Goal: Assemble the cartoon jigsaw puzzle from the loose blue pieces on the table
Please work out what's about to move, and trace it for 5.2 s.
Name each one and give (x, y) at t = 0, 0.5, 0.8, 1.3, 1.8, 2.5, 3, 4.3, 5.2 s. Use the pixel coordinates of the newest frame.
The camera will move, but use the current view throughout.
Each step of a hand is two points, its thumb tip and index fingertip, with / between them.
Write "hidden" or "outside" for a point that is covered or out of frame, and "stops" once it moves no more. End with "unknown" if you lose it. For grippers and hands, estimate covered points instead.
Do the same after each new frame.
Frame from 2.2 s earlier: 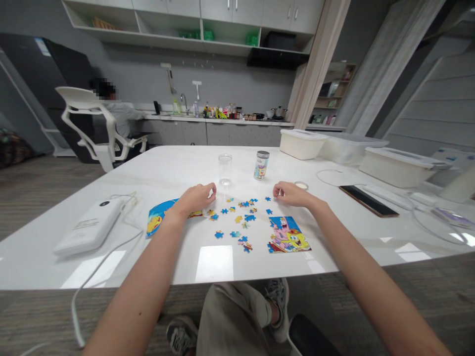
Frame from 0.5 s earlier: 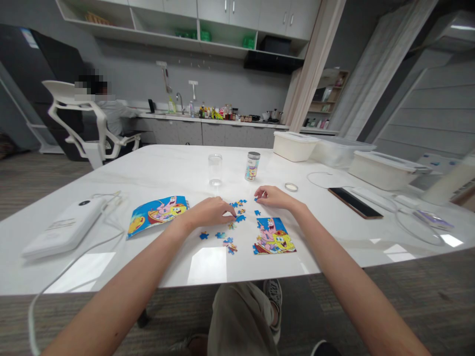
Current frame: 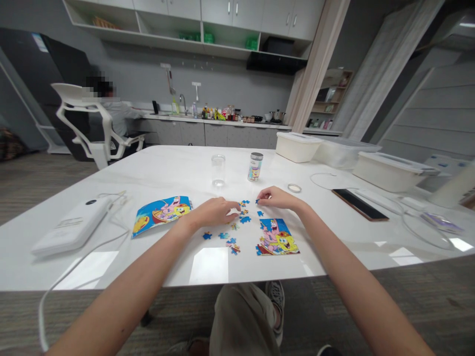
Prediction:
blue jigsaw piece: (258, 202) (245, 203) (244, 203) (243, 204) (242, 207) stops
left hand: (237, 216)/(240, 212) (243, 208)/(244, 212) (244, 206)/(242, 213) (243, 204)/(241, 211) (243, 205)/(240, 212) (237, 210)/(240, 211) (239, 211)/(240, 212) (244, 217)/(243, 220) (240, 212)/(239, 216)
right hand: (258, 203)/(257, 204) (246, 208)/(244, 202) (245, 201)/(245, 205) (246, 209)/(247, 207) (246, 215)/(246, 208) (246, 210)/(246, 206) stops

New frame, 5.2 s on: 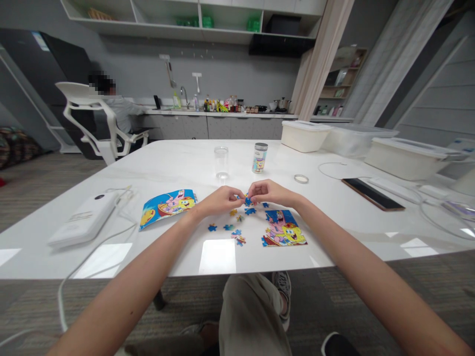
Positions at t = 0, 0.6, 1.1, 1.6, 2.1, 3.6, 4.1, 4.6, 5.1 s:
blue jigsaw piece: (247, 201) (248, 199) (250, 198) (249, 198) (248, 201) (256, 205) (261, 208) (260, 211) (259, 212)
left hand: (244, 204)/(244, 208) (247, 203)/(244, 209) (247, 201)/(244, 207) (248, 202)/(243, 207) (246, 205)/(244, 209) (253, 218)/(254, 214) stops
right hand: (250, 202)/(250, 200) (250, 200)/(247, 198) (251, 195)/(247, 196) (250, 196)/(250, 199) (251, 203)/(248, 200) (260, 208)/(256, 206) (263, 209)/(258, 204) stops

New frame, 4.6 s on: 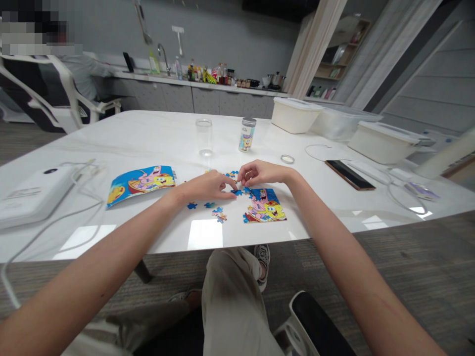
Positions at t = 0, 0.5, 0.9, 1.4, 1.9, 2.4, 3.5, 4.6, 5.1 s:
left hand: (235, 197)/(237, 192) (235, 197)/(238, 192) (234, 196)/(236, 192) (238, 196)/(243, 193) (239, 201)/(244, 198) (238, 199)/(245, 197) (227, 192)/(230, 191) (224, 190)/(224, 187) (225, 190)/(226, 187)
right hand: (245, 188)/(240, 184) (245, 190)/(239, 186) (244, 191)/(238, 186) (245, 184)/(239, 183) (262, 184)/(252, 187) (267, 195)/(254, 201) (265, 176)/(260, 176) (249, 185)/(245, 182) (247, 186)/(244, 183)

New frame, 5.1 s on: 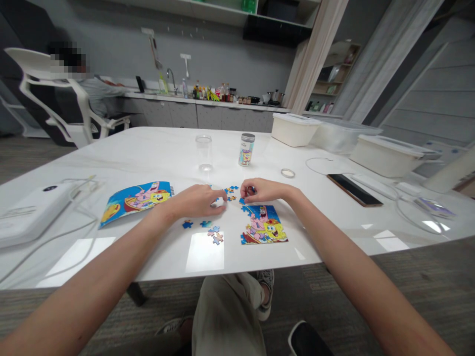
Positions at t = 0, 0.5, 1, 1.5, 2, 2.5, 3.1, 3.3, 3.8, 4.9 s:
blue jigsaw piece: (242, 201) (240, 203) (231, 206) (231, 206) (229, 206) (243, 189) (247, 189) (233, 187) (224, 194) (232, 206)
left hand: (223, 206)/(224, 203) (223, 207)/(224, 202) (225, 207)/(226, 201) (193, 186)/(193, 182) (208, 194)/(208, 192) (203, 193)/(203, 191) (198, 189)/(196, 186) (208, 202)/(208, 196) (215, 202)/(217, 195) (220, 199)/(222, 199)
right hand: (246, 203)/(244, 199) (243, 203)/(244, 201) (239, 197)/(236, 196) (239, 199)/(234, 202) (231, 210)/(229, 208) (245, 191)/(241, 191) (251, 184)/(249, 186) (238, 187)/(235, 188) (231, 196)/(225, 194) (235, 205)/(229, 206)

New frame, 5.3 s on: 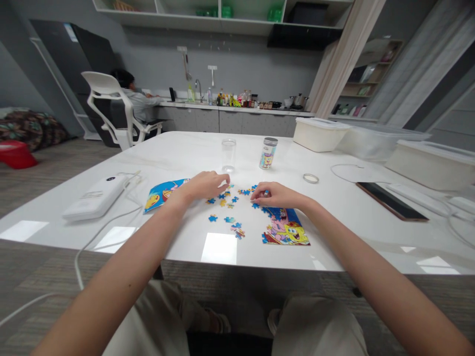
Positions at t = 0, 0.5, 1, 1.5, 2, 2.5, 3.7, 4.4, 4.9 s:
blue patterned jigsaw piece: (222, 196) (222, 196) (222, 197) (219, 195) (230, 195) (234, 187) (253, 188) stops
left hand: (227, 186)/(228, 184) (223, 191)/(220, 189) (219, 200)/(220, 197) (216, 199)/(218, 199) (231, 196)/(229, 196) (233, 188)/(232, 189) (253, 189)/(254, 189) (258, 194)/(253, 196) (250, 194)/(249, 197)
right hand: (256, 202)/(251, 202) (257, 200)/(254, 203) (257, 200)/(254, 203) (257, 200)/(255, 202) (256, 200)/(254, 201) (257, 200)/(254, 201) (254, 195)/(251, 196) (253, 189)/(256, 190) (257, 186)/(259, 192)

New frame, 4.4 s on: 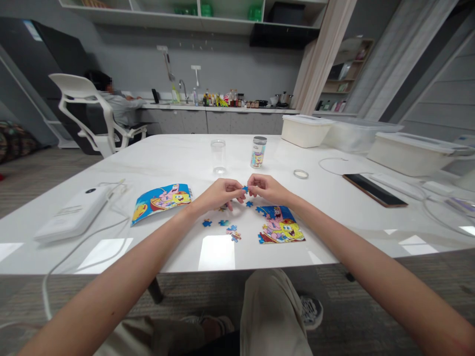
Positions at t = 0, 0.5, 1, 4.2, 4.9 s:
blue patterned jigsaw piece: (246, 189) (246, 189) (262, 191) (269, 195) (268, 196)
left hand: (250, 194)/(246, 197) (243, 195)/(242, 197) (255, 211)/(251, 209) unknown
right hand: (245, 190)/(249, 190) (249, 186)/(252, 192) (263, 194)/(261, 198) (267, 198)/(270, 191) (265, 200)/(269, 192)

